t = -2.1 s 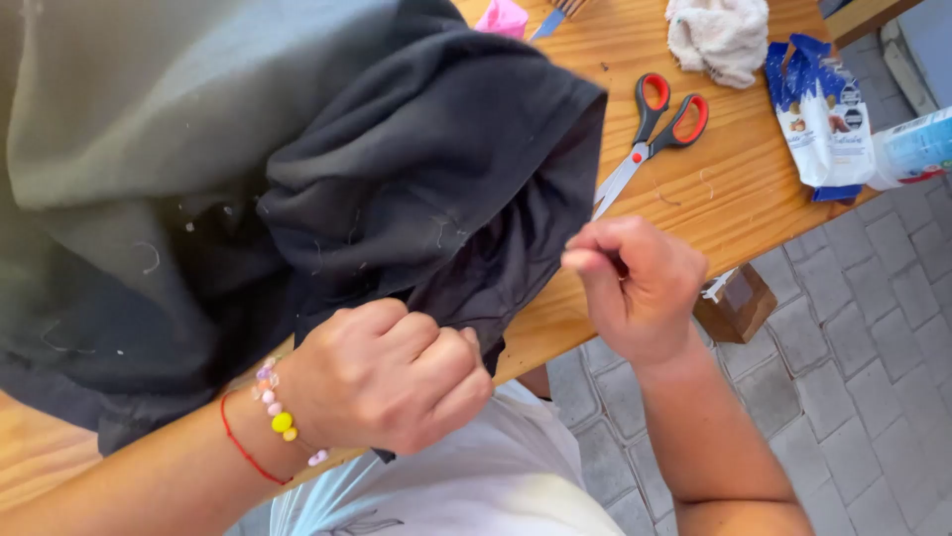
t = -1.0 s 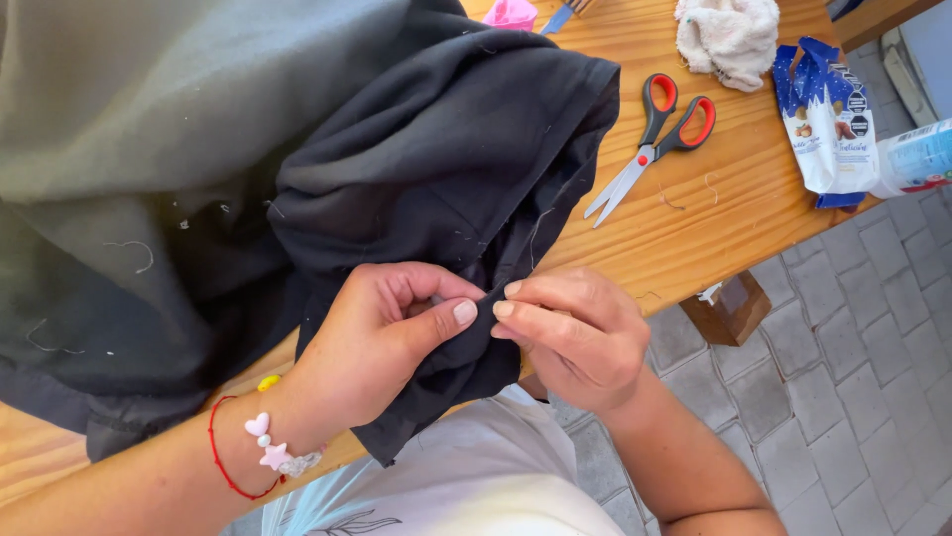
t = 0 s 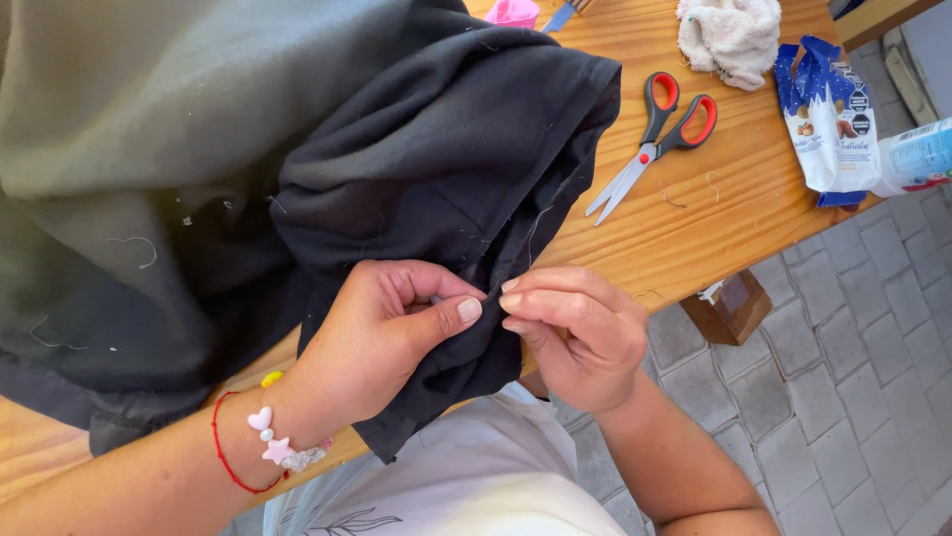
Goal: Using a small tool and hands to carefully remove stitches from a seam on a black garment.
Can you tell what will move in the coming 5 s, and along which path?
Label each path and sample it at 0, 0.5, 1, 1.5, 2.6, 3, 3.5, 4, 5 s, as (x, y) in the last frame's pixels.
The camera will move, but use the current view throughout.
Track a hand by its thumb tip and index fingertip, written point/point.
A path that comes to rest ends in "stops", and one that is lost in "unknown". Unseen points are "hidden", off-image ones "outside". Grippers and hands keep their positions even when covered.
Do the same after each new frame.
left hand: (480, 305)/(488, 312) (483, 315)/(489, 323) (485, 312)/(490, 323) (478, 309)/(481, 324) (479, 305)/(493, 313) (480, 311)/(492, 329) (458, 312)/(495, 318) (508, 347)/(489, 355) (481, 350)/(452, 368)
right hand: (510, 313)/(511, 306) (502, 303)/(499, 311) (534, 298)/(531, 299) (498, 306)/(497, 309) (512, 301)/(529, 311) (539, 330)/(530, 342) (582, 278)/(551, 218) (544, 318)/(532, 318) (493, 315)/(469, 298)

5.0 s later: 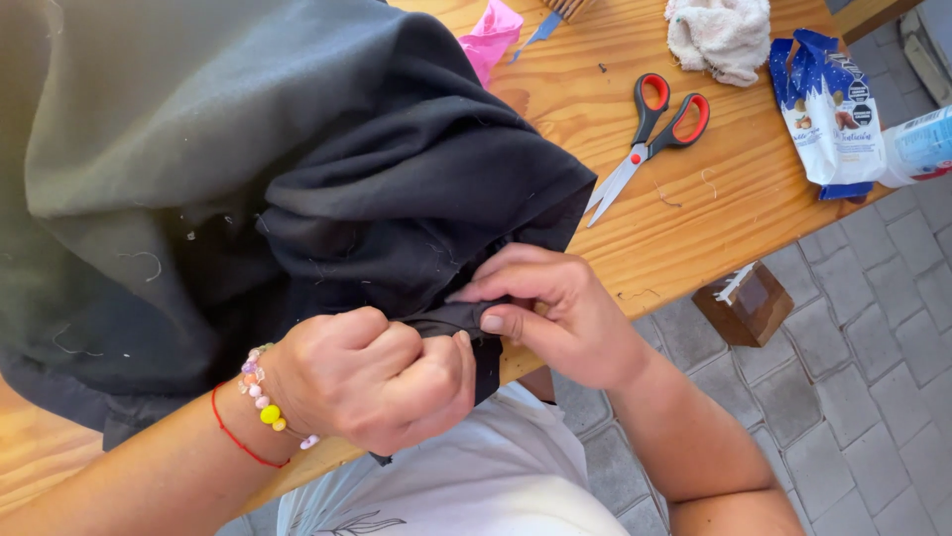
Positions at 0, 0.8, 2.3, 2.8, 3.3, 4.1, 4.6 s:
left hand: (464, 349)/(437, 366) (464, 370)/(454, 350) (477, 354)/(455, 357) (481, 332)/(462, 339) (473, 354)/(468, 335) (459, 303)/(465, 321) (464, 306)/(472, 320)
right hand: (480, 315)/(457, 300) (470, 296)/(456, 304) (481, 318)/(479, 321) (505, 293)/(485, 311) (485, 291)/(476, 308) (495, 278)/(492, 280) (496, 314)/(481, 316)

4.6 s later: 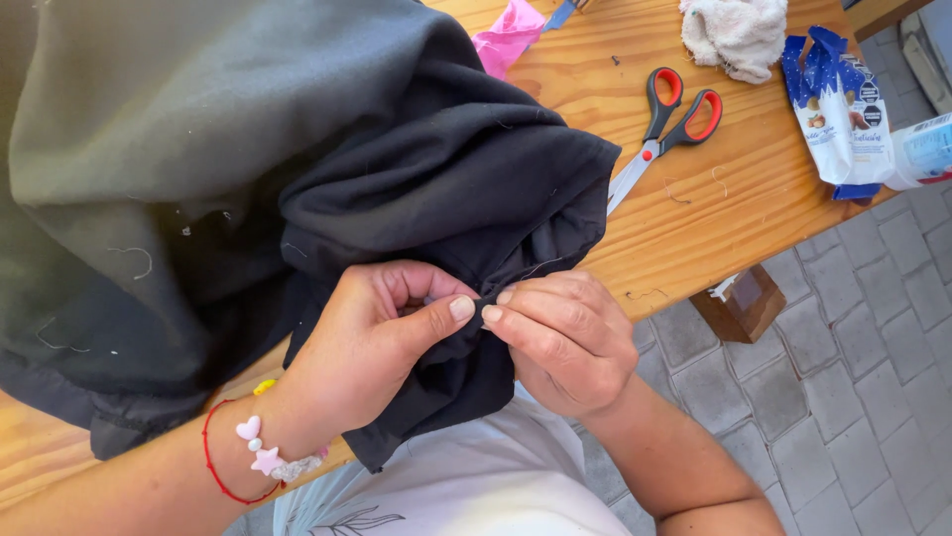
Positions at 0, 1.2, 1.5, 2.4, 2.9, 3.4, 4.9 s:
left hand: (472, 303)/(479, 317) (475, 305)/(485, 315) (478, 306)/(487, 314) (435, 272)/(422, 304) (501, 291)/(482, 261) (490, 292)/(508, 318) (542, 329)/(541, 277)
right hand: (509, 313)/(493, 315) (497, 319)/(511, 320) (498, 310)/(497, 304) (550, 274)/(544, 296) (565, 283)/(547, 276) (585, 260)/(570, 253) (561, 292)/(549, 287)

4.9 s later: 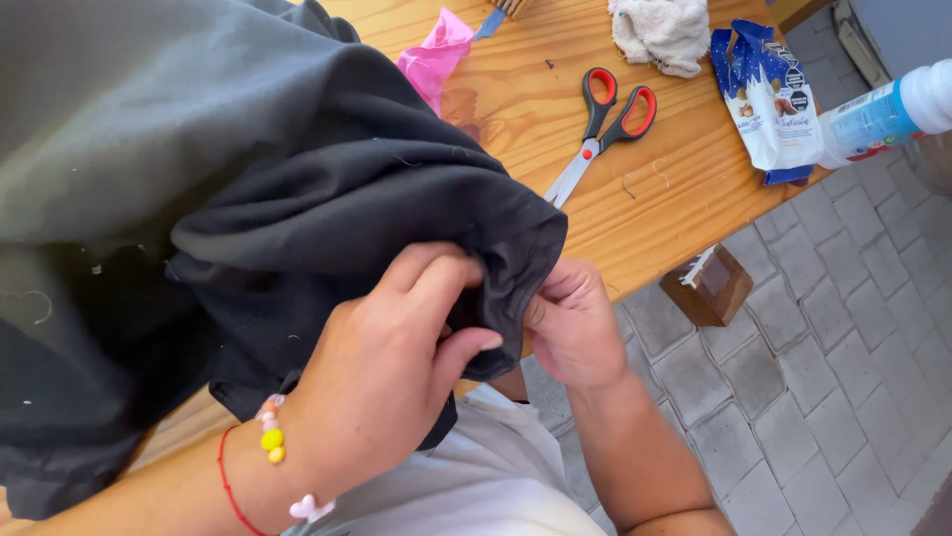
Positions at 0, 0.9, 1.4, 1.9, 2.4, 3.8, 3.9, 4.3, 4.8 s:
left hand: (489, 335)/(483, 284) (467, 300)/(462, 269) (495, 323)/(462, 342) (466, 303)/(457, 320) (463, 297)/(452, 318) (472, 320)/(490, 320) (469, 320)/(492, 318) (481, 315)/(491, 323) (472, 308)/(477, 326)
right hand: (510, 296)/(500, 292) (526, 277)/(518, 285) (518, 279)/(519, 288) (484, 311)/(486, 331) (498, 313)/(477, 299) (520, 311)/(533, 305) (510, 303)/(509, 300) (498, 313)/(504, 312) (514, 322)/(493, 322)

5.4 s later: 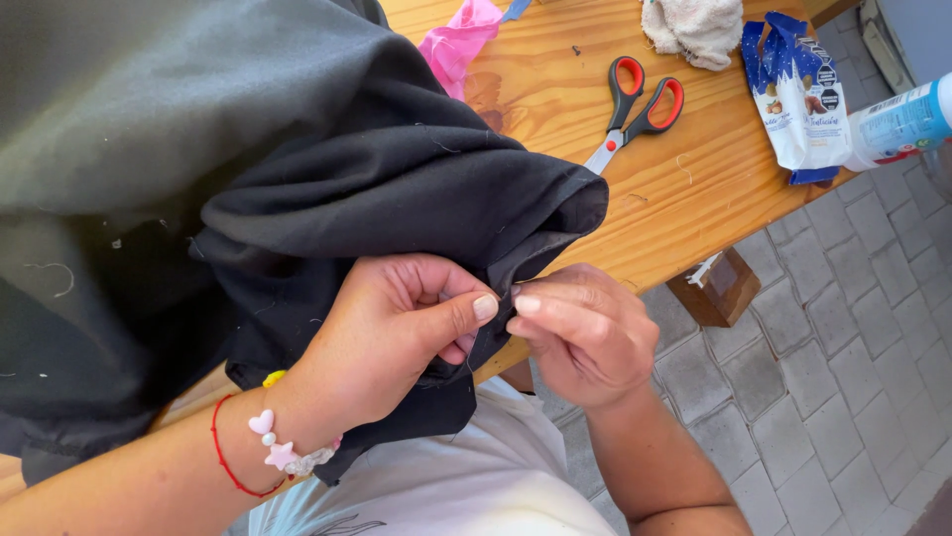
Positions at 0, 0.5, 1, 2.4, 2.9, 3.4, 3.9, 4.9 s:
left hand: (493, 301)/(490, 323) (490, 304)/(487, 326) (484, 289)/(479, 312) (466, 267)/(489, 266) (469, 273)/(496, 261) (451, 304)/(463, 322) (469, 290)/(484, 298) (474, 288)/(485, 308)
right hand: (517, 319)/(524, 305) (510, 320)/(514, 313) (555, 340)/(543, 326) (608, 279)/(555, 318) (488, 295)/(502, 289) (514, 275)/(491, 251) (521, 240)/(523, 246) (502, 293)/(499, 298)

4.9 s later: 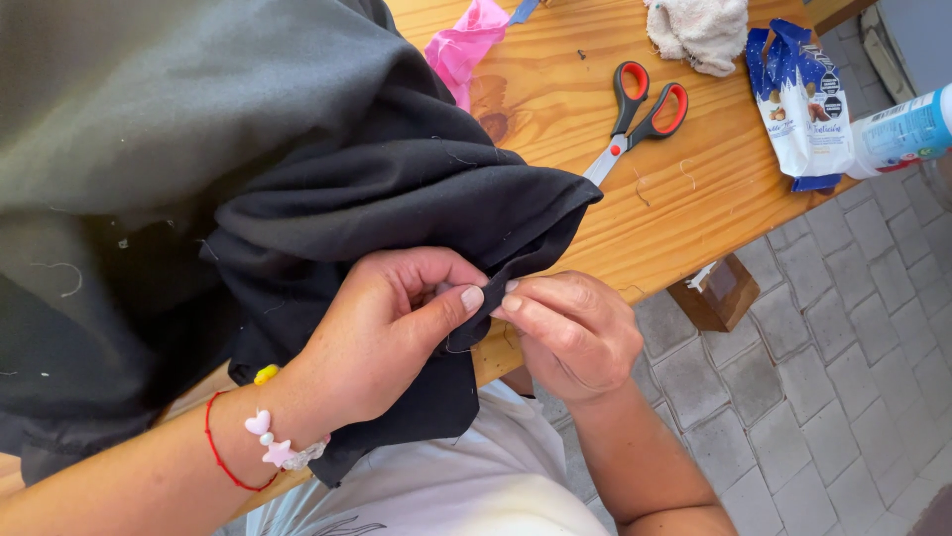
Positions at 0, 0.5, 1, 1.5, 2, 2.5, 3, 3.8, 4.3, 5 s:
red and black scissors: (623, 136) (623, 136) (623, 136) (744, 200) (623, 279) (624, 280) (613, 284) (640, 292) (636, 287) (640, 295)
left hand: (480, 292)/(491, 312) (483, 294)/(493, 315) (469, 275)/(478, 278) (464, 259)/(473, 272) (467, 265)/(482, 270) (470, 269)/(484, 281) (471, 272)/(480, 291) (472, 289)/(478, 286) (474, 285)/(483, 290) (477, 288)/(485, 293)
right hand: (509, 298)/(506, 304) (510, 299)/(500, 300) (609, 209)/(573, 161) (653, 160)/(635, 148) (496, 275)/(508, 286) (498, 271)/(504, 281) (495, 270)/(511, 283) (513, 284)/(530, 296) (493, 285)/(532, 301) (493, 287)/(535, 301)

